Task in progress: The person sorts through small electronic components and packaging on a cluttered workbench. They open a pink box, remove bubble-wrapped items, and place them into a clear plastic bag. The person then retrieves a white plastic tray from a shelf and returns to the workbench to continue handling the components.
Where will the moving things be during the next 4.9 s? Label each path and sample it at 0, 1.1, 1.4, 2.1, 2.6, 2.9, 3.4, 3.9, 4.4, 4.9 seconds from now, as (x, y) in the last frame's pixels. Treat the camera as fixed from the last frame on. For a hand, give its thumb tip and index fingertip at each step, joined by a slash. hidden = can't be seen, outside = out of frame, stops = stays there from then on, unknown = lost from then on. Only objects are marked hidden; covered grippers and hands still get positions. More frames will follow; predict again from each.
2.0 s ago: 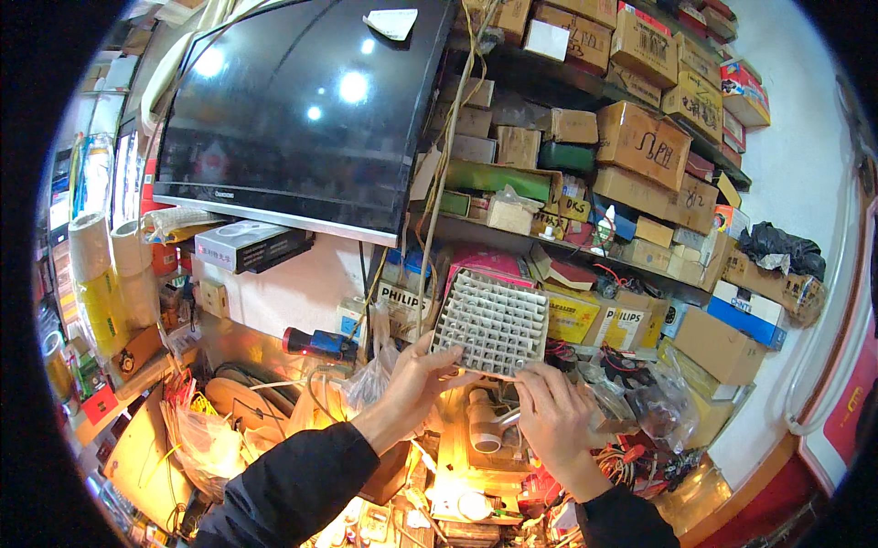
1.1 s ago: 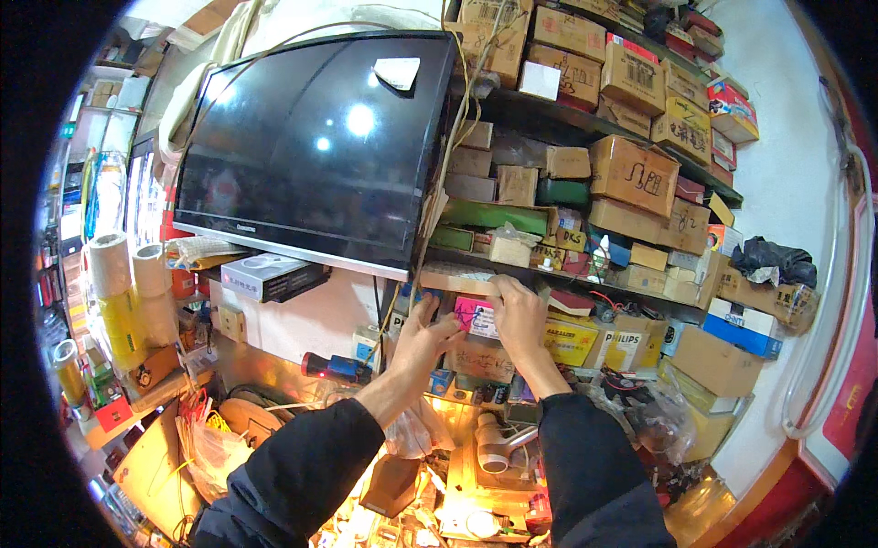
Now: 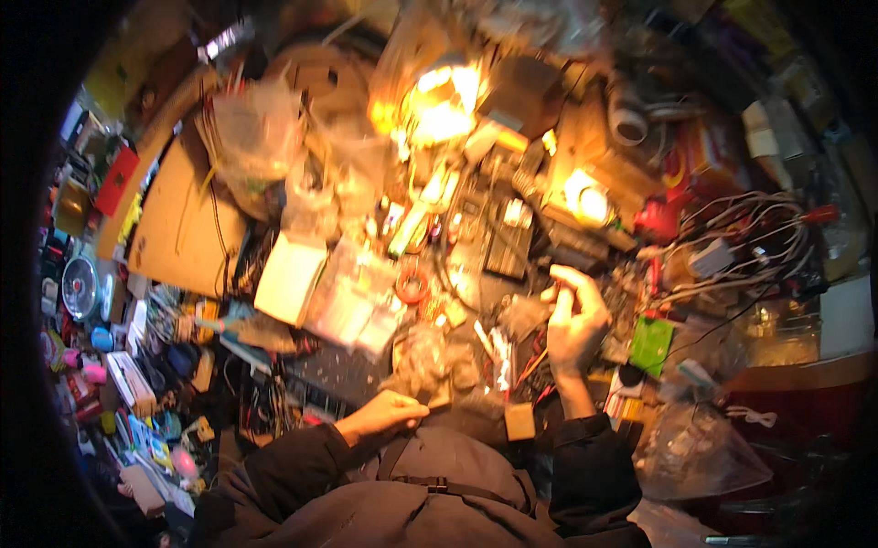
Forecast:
crumpled yellowish plastic bags: (425, 356) (418, 361) (415, 359) (414, 358) (410, 361) (417, 358) (413, 369) (415, 379) stops
left hand: (428, 411)/(415, 426) (406, 400)/(407, 394) (402, 405)/(409, 397) (356, 377)/(356, 374) (401, 382)/(390, 372) (409, 389)/(398, 377) (399, 381)/(396, 369) (406, 386)/(408, 368) (405, 387)/(406, 377) (417, 339)/(418, 323)
right hand: (568, 286)/(557, 272) (435, 392)/(433, 366) (424, 404)/(425, 365) (427, 382)/(447, 337) (436, 382)/(439, 354) (416, 400)/(415, 381) (438, 401)/(431, 389) (431, 395)/(434, 389) (430, 383)/(432, 355) (441, 393)/(445, 375)

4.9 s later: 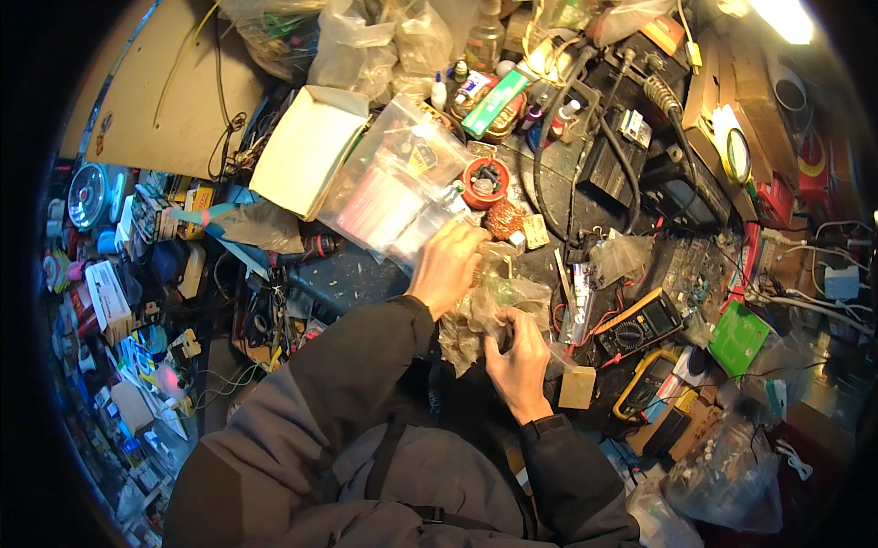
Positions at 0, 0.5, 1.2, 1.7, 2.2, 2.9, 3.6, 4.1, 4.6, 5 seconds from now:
small cardboard box of bagged parts: (486, 277) (486, 277) (486, 277) (486, 277) (486, 277) (486, 277) (465, 288) (471, 290) (473, 300) (470, 303)
small bag of copper-colored parts: hidden (469, 258) (469, 258) (470, 264) (486, 268) hidden hidden hidden hidden hidden
small bag of green parts: (521, 296) (521, 296) (521, 296) (518, 288) (516, 300) (520, 296) (473, 281) (472, 286) (470, 297) (463, 301)
left hand: (476, 257)/(482, 235) (463, 263)/(464, 249) (450, 257)/(448, 238) (451, 264)/(450, 249) (471, 262)/(472, 256) (474, 292)/(491, 273) (442, 301)/(451, 283) (468, 302)/(473, 272) (463, 316)/(465, 280) (438, 315)/(452, 286)
right hand: (493, 336)/(505, 315) (500, 332)/(518, 315) (492, 332)/(505, 315) (519, 293)/(534, 271) (517, 301)/(525, 298) (538, 304)/(546, 308) (501, 275)/(500, 270) (491, 294)/(490, 268) (496, 307)/(501, 273) (491, 309)/(497, 274)

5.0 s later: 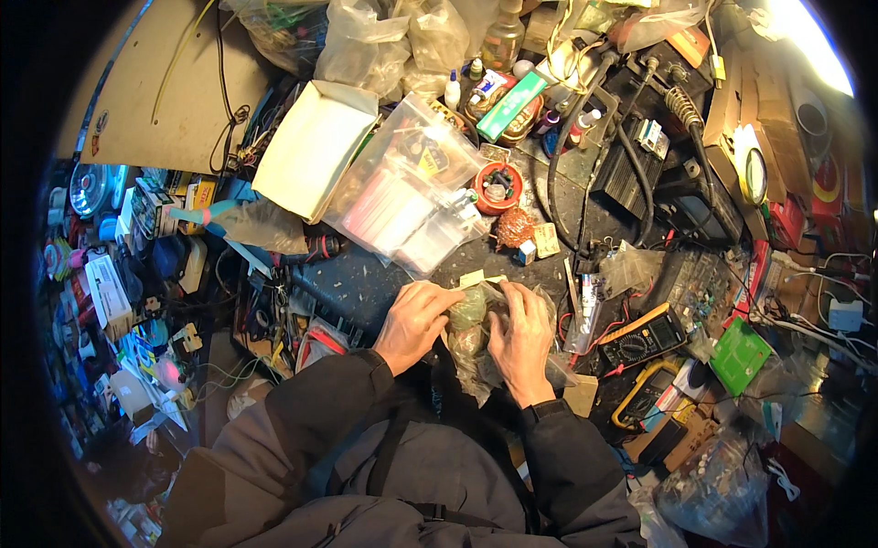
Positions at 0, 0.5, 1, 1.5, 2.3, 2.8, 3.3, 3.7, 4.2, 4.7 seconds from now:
small cardboard box of bagged parts: (477, 312) (478, 312) (476, 311) (477, 311) (487, 301) (475, 300) (485, 299) (481, 299) (475, 299) (473, 295)
crumpled yellowish plastic bags: (475, 367) hidden hidden hidden (484, 355) (486, 365) (494, 362) (492, 360) (479, 364) (479, 364)
left hand: (444, 321)/(459, 292) (440, 307)/(448, 291) (439, 309)/(449, 299) (443, 310)/(451, 298) (468, 304)/(468, 263) (478, 315)/(499, 297) (492, 297)/(495, 284) (474, 310)/(487, 293) (468, 300)/(474, 287) (469, 297)/(475, 274)
right hand: (498, 316)/(505, 281) (466, 333)/(464, 301) (469, 331)/(465, 303) (473, 330)/(466, 307) (518, 359)/(525, 337) (505, 334)/(511, 317) (506, 338)/(510, 330) (508, 303)/(524, 286) (483, 288)/(505, 267) (493, 281)/(507, 271)

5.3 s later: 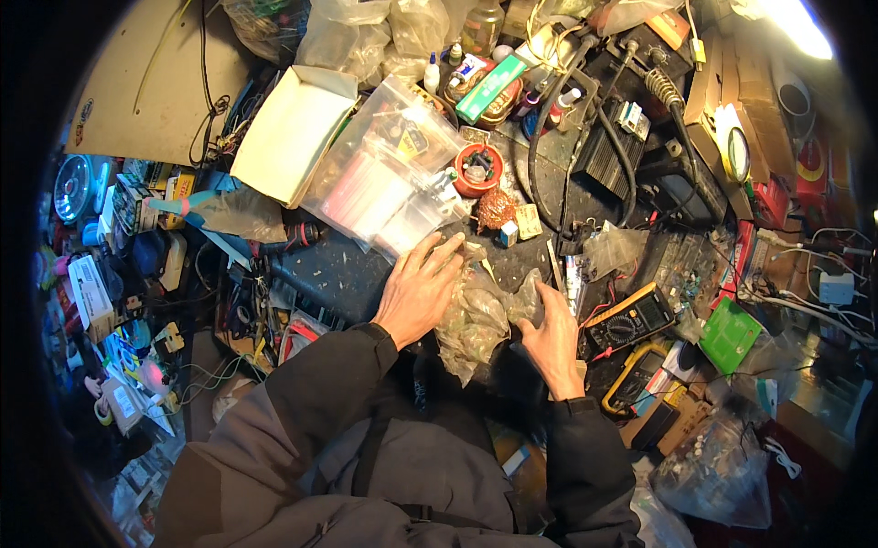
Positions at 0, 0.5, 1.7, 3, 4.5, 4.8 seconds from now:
small cloudy plastic bag: (525, 301) (538, 310) (462, 298) (483, 304) hidden hidden
left hand: (452, 284)/(459, 257) (501, 315)/(503, 287) (454, 305)/(459, 282) (434, 304)/(447, 289) (448, 337)/(461, 311) (447, 328)/(446, 307)
right hand: (522, 318)/(540, 281) (534, 315)/(546, 293) (463, 305)/(476, 289) (492, 310)/(501, 305) (466, 350)/(475, 326) (473, 344)/(487, 325)

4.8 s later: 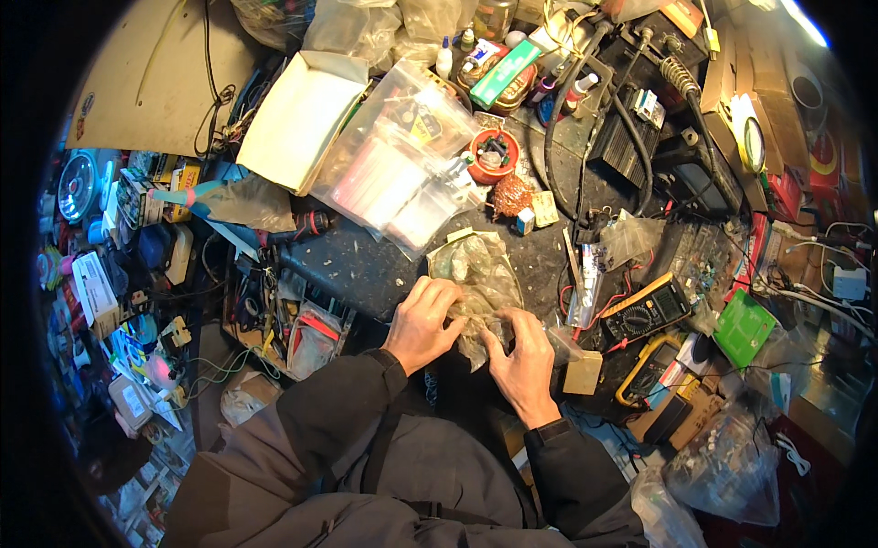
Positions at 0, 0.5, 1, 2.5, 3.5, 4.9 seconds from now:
crumpled yellowish plastic bags: (476, 326) (468, 307) (480, 327) (483, 306) (487, 316) (470, 308)
left hand: (461, 318)/(460, 296) (444, 287)/(447, 255) (448, 322)/(473, 308) (466, 301)/(478, 288) (455, 312)/(478, 292) (465, 311)/(479, 292)
right hand: (487, 335)/(502, 315) (476, 319)/(477, 296) (506, 338)/(508, 313) (500, 339)/(495, 317) (483, 320)/(496, 315) (479, 313)/(479, 292)

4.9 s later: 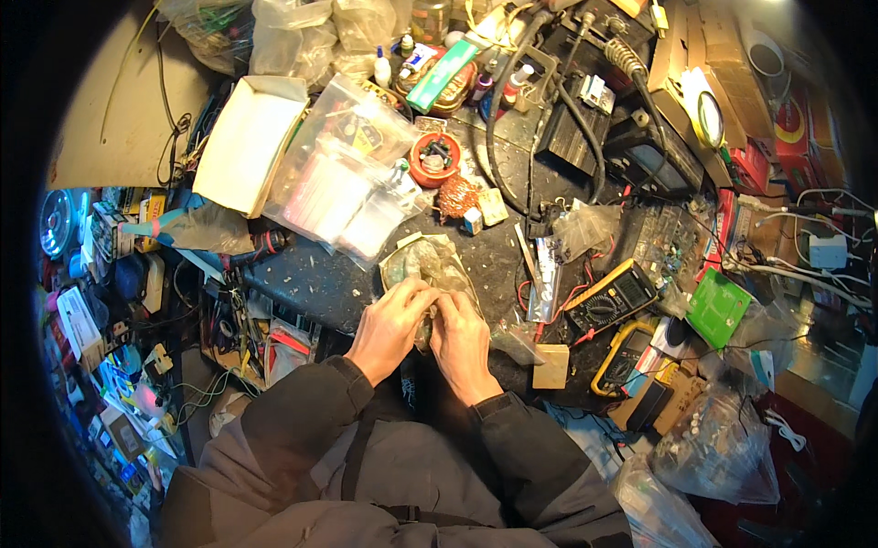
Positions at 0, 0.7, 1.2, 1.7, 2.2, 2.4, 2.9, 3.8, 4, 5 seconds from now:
clear zip bag of dark parts: (516, 345) (502, 332) (506, 335) (459, 306) stops
small clear bag of metal components: hidden hidden hidden hidden (544, 270) (544, 270) (543, 266) (516, 285) stops
left hand: (422, 315)/(434, 295) (419, 331)/(445, 301) (412, 330)/(438, 298) (411, 320)/(429, 299) (413, 334)/(440, 321) (433, 333)/(464, 310) (412, 333)/(448, 304) stops
right hand: (438, 316)/(436, 295) (502, 347)/(519, 317) (503, 344)/(523, 336) (457, 323)/(480, 292) (463, 315)/(461, 297) (470, 309)/(471, 292) (548, 249)/(561, 251) (515, 296)/(505, 291) (512, 299)/(505, 285) (595, 237)/(627, 205)

